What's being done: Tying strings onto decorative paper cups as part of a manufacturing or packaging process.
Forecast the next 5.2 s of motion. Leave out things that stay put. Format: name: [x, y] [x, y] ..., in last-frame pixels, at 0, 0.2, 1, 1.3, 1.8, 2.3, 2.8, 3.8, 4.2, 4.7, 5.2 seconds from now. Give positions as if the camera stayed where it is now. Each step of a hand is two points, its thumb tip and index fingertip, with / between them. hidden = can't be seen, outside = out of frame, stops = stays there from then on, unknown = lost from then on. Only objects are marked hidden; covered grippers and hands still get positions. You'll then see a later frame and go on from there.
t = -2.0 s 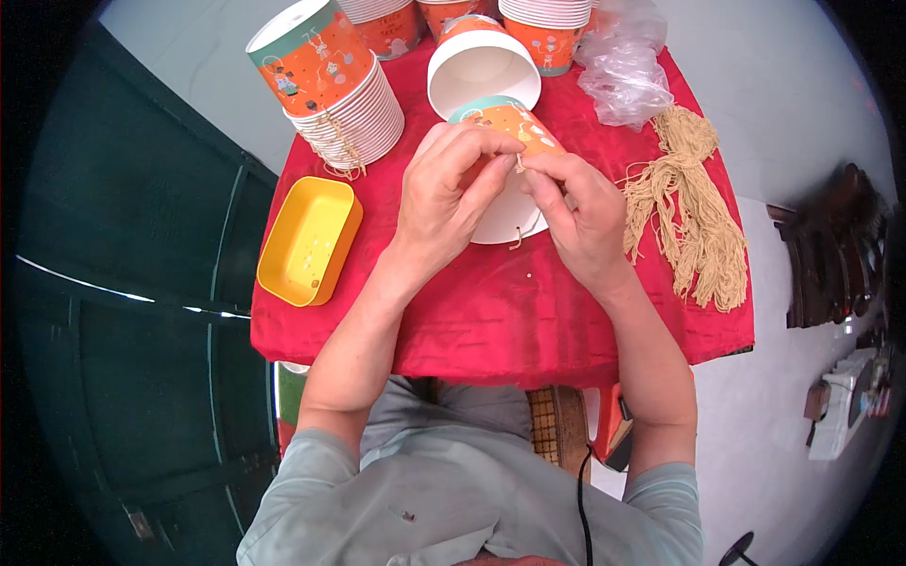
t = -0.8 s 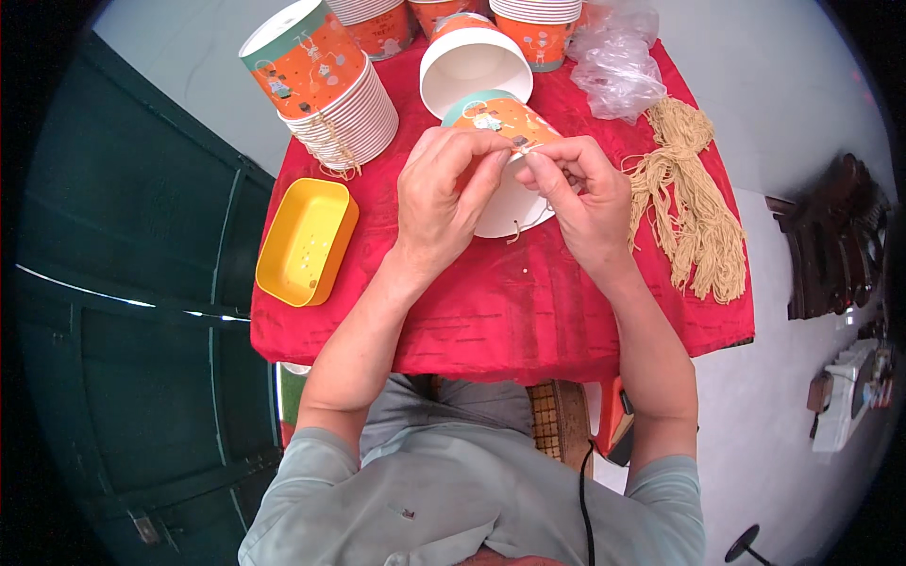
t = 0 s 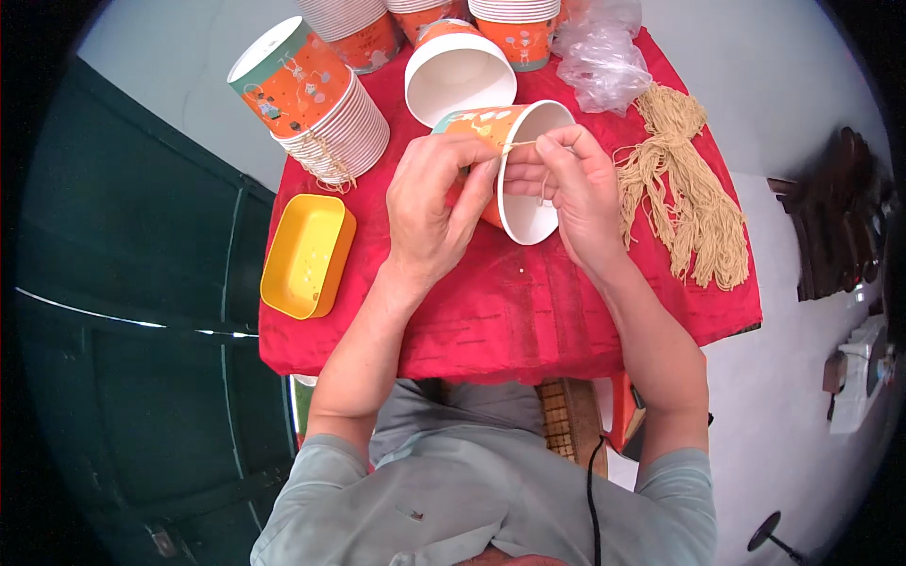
orange patterned paper cup: [507, 170] [504, 161] [497, 223] [488, 230] [493, 237] [483, 225] [474, 218] [483, 214] [486, 217] [494, 212] [485, 217]
tan string: [529, 143] [527, 143] [497, 182] [478, 184] [484, 189] [479, 199] [463, 196] [462, 204] [485, 150] [499, 149] [488, 150]
left hand: [491, 167]/[487, 160] [483, 164]/[478, 156] [467, 196]/[465, 192] [464, 190]/[461, 185] [470, 197]/[474, 189] [466, 215]/[463, 201] [442, 202]/[433, 197] [441, 198]/[434, 197] [471, 162]/[471, 165] [487, 163]/[489, 158] [469, 155]/[475, 154]
right hand: [546, 136]/[535, 144] [545, 136]/[533, 141] [524, 166]/[513, 164] [499, 190]/[487, 186] [484, 203]/[471, 204] [492, 205]/[484, 199] [487, 192]/[479, 192] [513, 184]/[523, 170] [496, 176]/[480, 147] [507, 148]/[501, 142] [495, 160]/[502, 154]

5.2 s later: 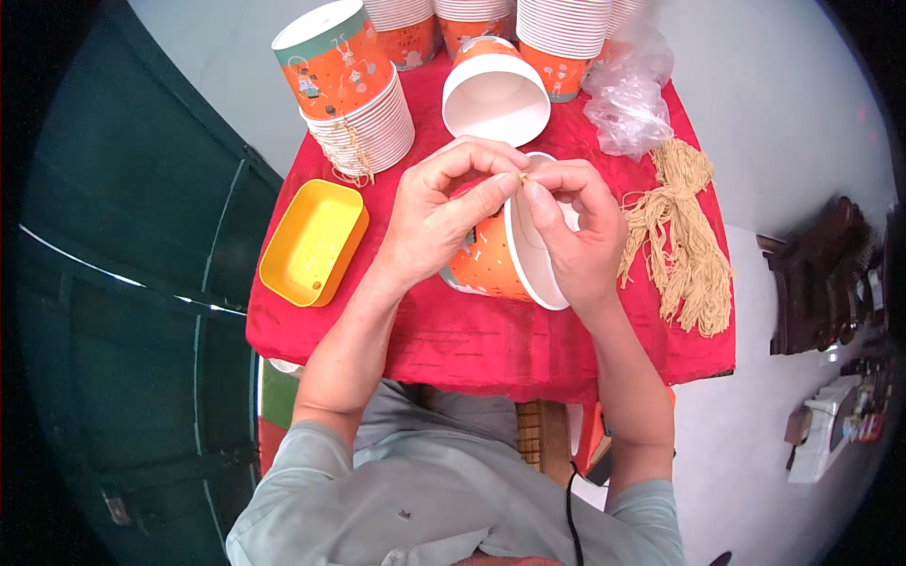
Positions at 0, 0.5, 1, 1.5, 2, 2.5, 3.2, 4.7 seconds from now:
orange patterned paper cup: [511, 241] [502, 254] [508, 261] [527, 246] [491, 272] [496, 274] [477, 291] [494, 312]
tan string: [525, 178] [527, 182] [533, 238] [509, 156] [462, 159] [436, 166] [430, 206] [404, 245]
left hand: [509, 180]/[512, 179] [503, 183]/[512, 183] [506, 183]/[516, 186] [457, 182]/[471, 182] [406, 216]/[417, 213] [434, 241]/[435, 235] [416, 248]/[419, 248] [419, 292]/[416, 293]
right hand: [529, 189]/[536, 185] [524, 194]/[522, 166] [546, 197]/[549, 186] [545, 144]/[535, 127] [493, 138]/[475, 126] [448, 122]/[430, 113] [442, 195]/[422, 176] [401, 227]/[384, 220]

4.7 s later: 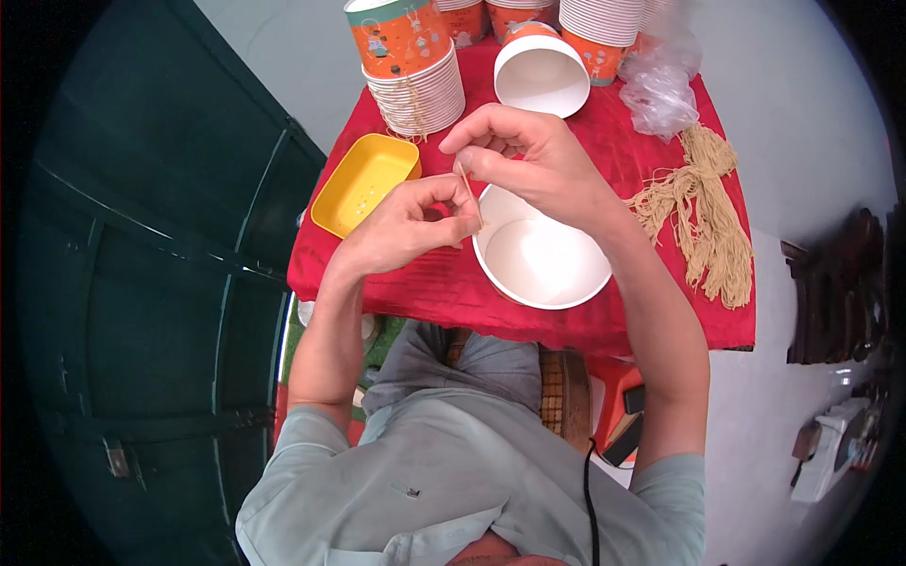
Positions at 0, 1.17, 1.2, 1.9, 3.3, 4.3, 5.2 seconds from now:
orange patterned paper cup: [541, 243] [544, 248] [544, 248] [530, 240] [542, 211] [539, 209] [527, 179]
tan string: [464, 177] [479, 218] [478, 219] [518, 267] [552, 161] [543, 167] [547, 270]
left hand: [472, 224]/[468, 227] [477, 229]/[478, 225] [477, 229]/[480, 224] [480, 218]/[487, 228] [514, 275]/[511, 257] [525, 277]/[524, 271] [529, 266]/[542, 242]
right hand: [466, 156]/[450, 151] [443, 190]/[437, 182] [443, 191]/[437, 183] [521, 226]/[523, 213] [537, 284]/[540, 271] [528, 284]/[532, 279] [561, 263]/[561, 253]

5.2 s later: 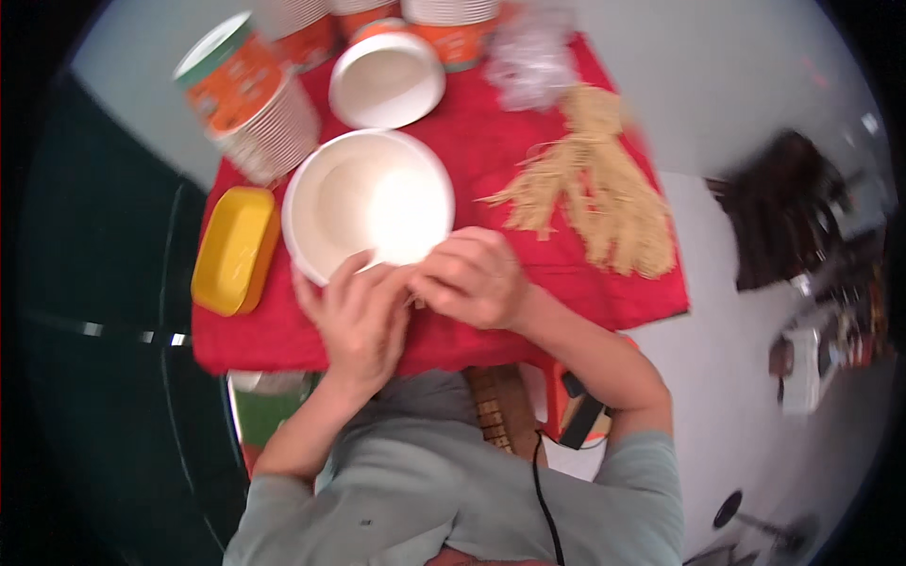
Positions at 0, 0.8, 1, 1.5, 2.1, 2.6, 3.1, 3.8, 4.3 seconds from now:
orange patterned paper cup: [368, 209] [364, 208] [367, 205] [374, 203] [376, 199] [367, 203] [362, 194] [361, 152] [372, 145]
tan string: [415, 300] [375, 243] [375, 241] [384, 231] [387, 221] [378, 225] [366, 186] [359, 129] [370, 128]
left hand: [398, 298]/[402, 272] [382, 285]/[376, 263] [389, 279]/[384, 268] [391, 279]/[388, 264] [387, 276]/[386, 263] [389, 272]/[387, 260] [371, 258]/[375, 234] [370, 204]/[364, 196] [380, 187]/[374, 186]
right hand: [427, 288]/[421, 279] [412, 284]/[406, 274] [412, 278]/[406, 269] [413, 273]/[409, 264] [413, 266]/[411, 259] [409, 277]/[405, 270] [397, 265]/[393, 259] [384, 193]/[383, 185] [398, 184]/[399, 175]

